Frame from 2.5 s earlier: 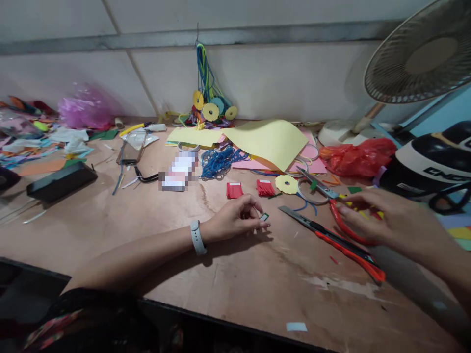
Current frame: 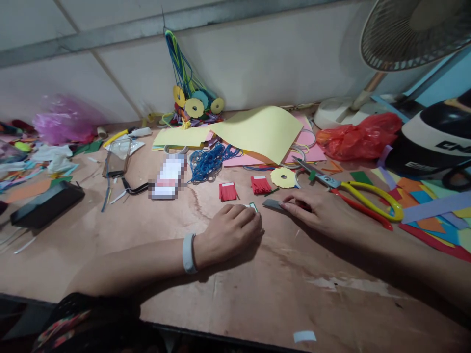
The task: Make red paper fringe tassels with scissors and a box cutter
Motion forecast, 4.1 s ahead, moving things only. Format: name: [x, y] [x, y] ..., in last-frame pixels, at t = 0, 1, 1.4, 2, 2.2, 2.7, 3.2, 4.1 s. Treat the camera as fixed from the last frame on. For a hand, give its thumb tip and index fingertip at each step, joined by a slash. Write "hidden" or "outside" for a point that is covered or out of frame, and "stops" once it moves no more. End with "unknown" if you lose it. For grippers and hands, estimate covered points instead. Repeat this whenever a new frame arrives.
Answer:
left hand: [260, 230]/[259, 219] [254, 222]/[259, 217] [255, 223]/[258, 217] [254, 223]/[257, 217] [254, 222]/[256, 218] [252, 220]/[254, 215] stops

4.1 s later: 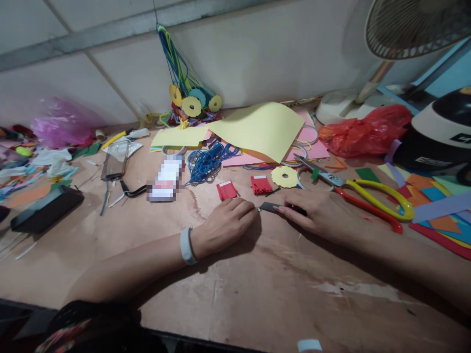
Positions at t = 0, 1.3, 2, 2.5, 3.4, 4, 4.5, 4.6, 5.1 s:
left hand: [253, 220]/[256, 215] [252, 218]/[250, 216] [270, 254]/[250, 232] [270, 253]/[254, 227] [267, 249]/[255, 224] [266, 240]/[259, 217] [262, 238]/[254, 223] stops

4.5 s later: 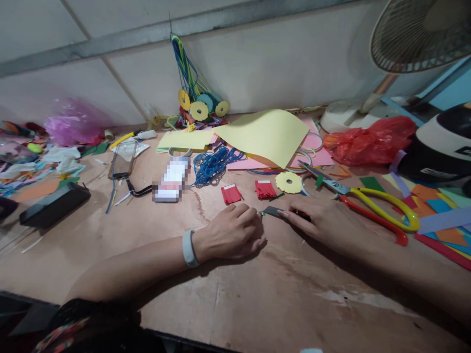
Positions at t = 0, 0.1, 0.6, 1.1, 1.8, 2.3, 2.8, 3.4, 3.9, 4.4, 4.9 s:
red and black box cutter: [305, 218] [304, 217] [303, 216] [303, 215] [316, 213] [312, 230] [310, 235] [335, 198] [336, 195] [330, 202] [358, 179]
small green paper strip: [262, 213] [262, 213] [262, 214] [262, 214] [259, 206] [263, 219] [262, 223] [273, 190] [272, 188] [270, 196] [270, 198]
left hand: [266, 242]/[258, 227] [266, 243]/[257, 228] [265, 242]/[257, 229] [265, 242]/[257, 228] [262, 226]/[263, 225] [261, 225]/[262, 230] [258, 232]/[259, 237] [258, 240]/[257, 244] [258, 214]/[264, 207] [265, 200]/[267, 204] [267, 201]/[264, 205]
right hand: [282, 211]/[291, 217] [282, 210]/[293, 217] [282, 209]/[293, 217] [281, 210]/[292, 218] [294, 206]/[298, 210] [295, 228]/[291, 220] [291, 234]/[293, 228] [312, 203]/[313, 198] [314, 193]/[316, 195] [307, 198]/[308, 201] [329, 175]/[336, 185]

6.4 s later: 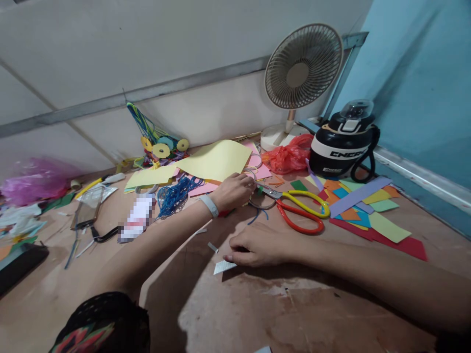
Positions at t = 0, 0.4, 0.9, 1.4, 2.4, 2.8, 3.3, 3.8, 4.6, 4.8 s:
red and black box cutter: [247, 256] [247, 257] [247, 257] [247, 256] [245, 256] [247, 253] [235, 226] [251, 241] [259, 247] [258, 243]
small green paper strip: [256, 186] [257, 189] [256, 190] [255, 192] [253, 196] stops
red paper fringe tassel: [223, 210] [223, 210] [223, 210] [223, 210] [223, 211] [215, 210] [195, 201] [214, 225] [213, 240] [216, 240]
white tape backing strip: [213, 247] [213, 247] [213, 247] [213, 247] [213, 247] [213, 247] [213, 247] [211, 251] [231, 268] [231, 268]
left hand: [252, 192]/[254, 189] [252, 192]/[254, 189] [251, 196]/[253, 191] [253, 200]/[254, 191] [219, 209]/[215, 204] [211, 205]/[208, 206] [191, 196]/[186, 198] [210, 216]/[205, 221] [212, 238]/[205, 235] [210, 246]/[209, 232]
right hand: [226, 258]/[237, 260] [226, 258]/[235, 260] [227, 258]/[232, 260] [226, 258]/[231, 258] [226, 260]/[247, 260] [226, 255]/[244, 258] [208, 235]/[220, 230] [229, 248]/[242, 247] [231, 239]/[250, 244] [229, 227]/[245, 236]

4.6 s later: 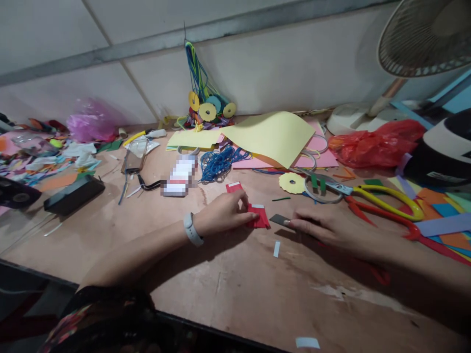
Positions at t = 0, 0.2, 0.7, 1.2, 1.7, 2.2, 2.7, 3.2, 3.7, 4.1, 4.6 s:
red and black box cutter: [322, 240] [320, 235] [306, 208] [312, 213] [311, 213] [312, 213] stops
red paper fringe tassel: [258, 217] [262, 217] [270, 225] stops
left hand: [258, 215]/[248, 209] [257, 222]/[254, 207] [276, 254]/[263, 230] [274, 251]/[261, 230] [273, 261]/[263, 231] [273, 262]/[264, 232] [270, 261]/[262, 233] [270, 261]/[264, 231] [270, 261]/[266, 228] [270, 261]/[266, 227] [270, 261]/[266, 231]
right hand: [287, 222]/[304, 232] [285, 209]/[298, 222] [282, 201]/[291, 212] [278, 205]/[285, 211] [276, 205]/[283, 212] [276, 205]/[286, 211] [277, 208]/[286, 213] [276, 208]/[286, 213] [277, 208]/[285, 212] [277, 208]/[286, 213] [277, 205]/[286, 209]

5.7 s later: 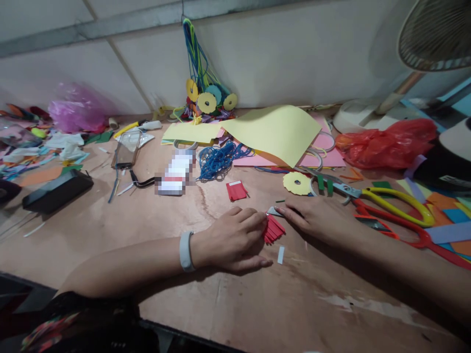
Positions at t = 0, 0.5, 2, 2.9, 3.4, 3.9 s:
red and black box cutter: [324, 218] [344, 231] [345, 215] [335, 219] [327, 242] [318, 266]
red paper fringe tassel: [274, 229] [273, 230] [279, 219] [270, 228] [257, 228] [270, 227]
left hand: [274, 269]/[266, 235] [270, 231]/[271, 235] [243, 231]/[237, 234] [267, 221]/[267, 216] [258, 219]/[256, 215] [269, 218]/[263, 209]
right hand: [278, 207]/[287, 212] [288, 223]/[297, 220] [303, 203]/[314, 210] [292, 209]/[298, 214] unknown

